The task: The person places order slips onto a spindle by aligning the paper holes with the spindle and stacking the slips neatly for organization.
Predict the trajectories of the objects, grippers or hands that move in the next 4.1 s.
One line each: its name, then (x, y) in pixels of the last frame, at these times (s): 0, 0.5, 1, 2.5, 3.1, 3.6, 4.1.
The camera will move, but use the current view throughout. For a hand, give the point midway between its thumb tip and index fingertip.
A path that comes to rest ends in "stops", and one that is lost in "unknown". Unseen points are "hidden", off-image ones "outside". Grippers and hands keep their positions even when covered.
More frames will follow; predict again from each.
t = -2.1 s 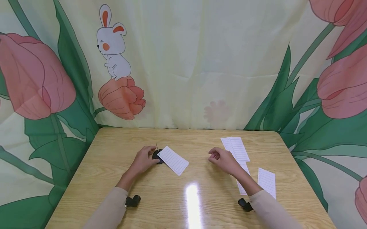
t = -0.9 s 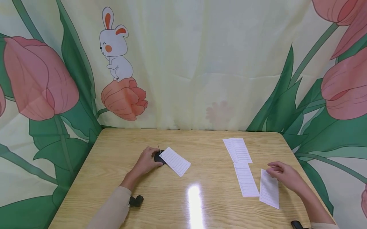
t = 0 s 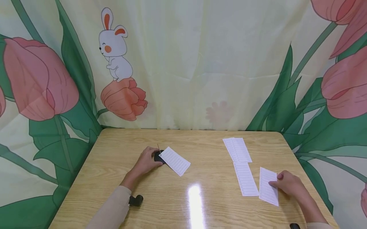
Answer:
white lined order slip: (268, 186) (267, 179) (267, 179) (266, 171) (260, 159) (247, 149) (231, 143)
left hand: (162, 157) (162, 157) (162, 157) (162, 157) (161, 152) (159, 143) (164, 134)
right hand: (277, 184) (274, 173) (275, 180) (274, 171) (267, 160) (254, 150) (239, 142)

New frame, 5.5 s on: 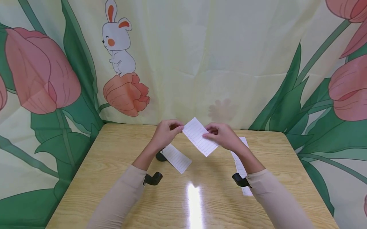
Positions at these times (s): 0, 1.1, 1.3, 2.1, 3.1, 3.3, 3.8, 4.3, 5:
white lined order slip: (201, 137) (180, 137) (178, 138) (176, 140) (175, 143) (176, 146) (176, 152) (175, 156) (176, 158)
left hand: (186, 128) (165, 131) (162, 133) (160, 138) (161, 140) (161, 142) (161, 146) (162, 150) (163, 152)
right hand: (205, 136) (187, 135) (184, 136) (183, 137) (182, 141) (182, 143) (183, 151) (186, 156) (188, 159)

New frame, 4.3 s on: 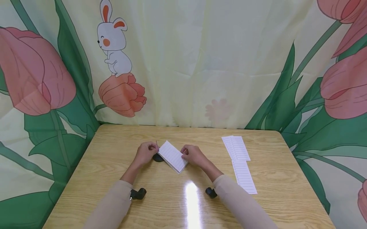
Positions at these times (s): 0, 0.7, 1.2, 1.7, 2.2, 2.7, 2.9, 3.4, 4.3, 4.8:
right hand: (183, 156) (185, 159) (186, 159) (199, 157) (219, 157) (240, 162) (247, 165) (252, 173) stops

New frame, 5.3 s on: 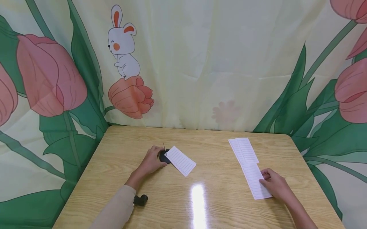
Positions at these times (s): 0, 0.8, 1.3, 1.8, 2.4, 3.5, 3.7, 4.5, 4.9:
white lined order slip: (256, 181) (257, 173) (246, 160) (229, 149) (215, 142) (193, 139) (188, 139) (180, 143) (180, 143)
left hand: (167, 157) (166, 153) (165, 145) (170, 138) (185, 132) (178, 131) (174, 132) (165, 139) (165, 140)
right hand: (263, 177) (264, 169) (253, 157) (237, 145) (222, 137) (199, 136) (194, 136) (187, 139) (186, 140)

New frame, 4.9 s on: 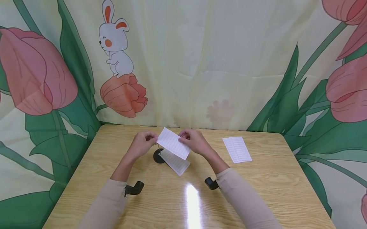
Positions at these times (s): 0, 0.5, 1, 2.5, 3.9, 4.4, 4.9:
white lined order slip: (174, 143) (175, 145) (175, 150) (175, 160) stops
left hand: (158, 140) (159, 141) (160, 145) (161, 154) (160, 153) (162, 157) (162, 157)
right hand: (180, 140) (181, 142) (182, 148) (187, 158) (220, 156) (241, 151) (249, 152)

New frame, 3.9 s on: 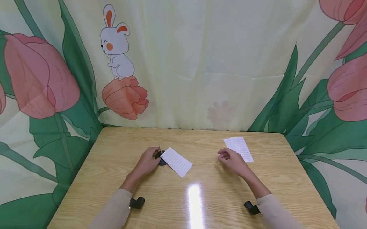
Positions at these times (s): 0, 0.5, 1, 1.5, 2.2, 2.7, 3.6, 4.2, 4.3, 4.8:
white lined order slip: (242, 149) (242, 149) (241, 150) (240, 150) (241, 148) (243, 149) (244, 145) (240, 139) (238, 139) (226, 137)
left hand: (161, 154) (163, 158) (163, 158) (163, 158) (163, 158) (164, 157) (163, 153) (162, 144) (163, 143) (171, 134)
right hand: (221, 156) (242, 151) (250, 153) (251, 156) (252, 156) (253, 156) (256, 150) (252, 144) (250, 143) (239, 140)

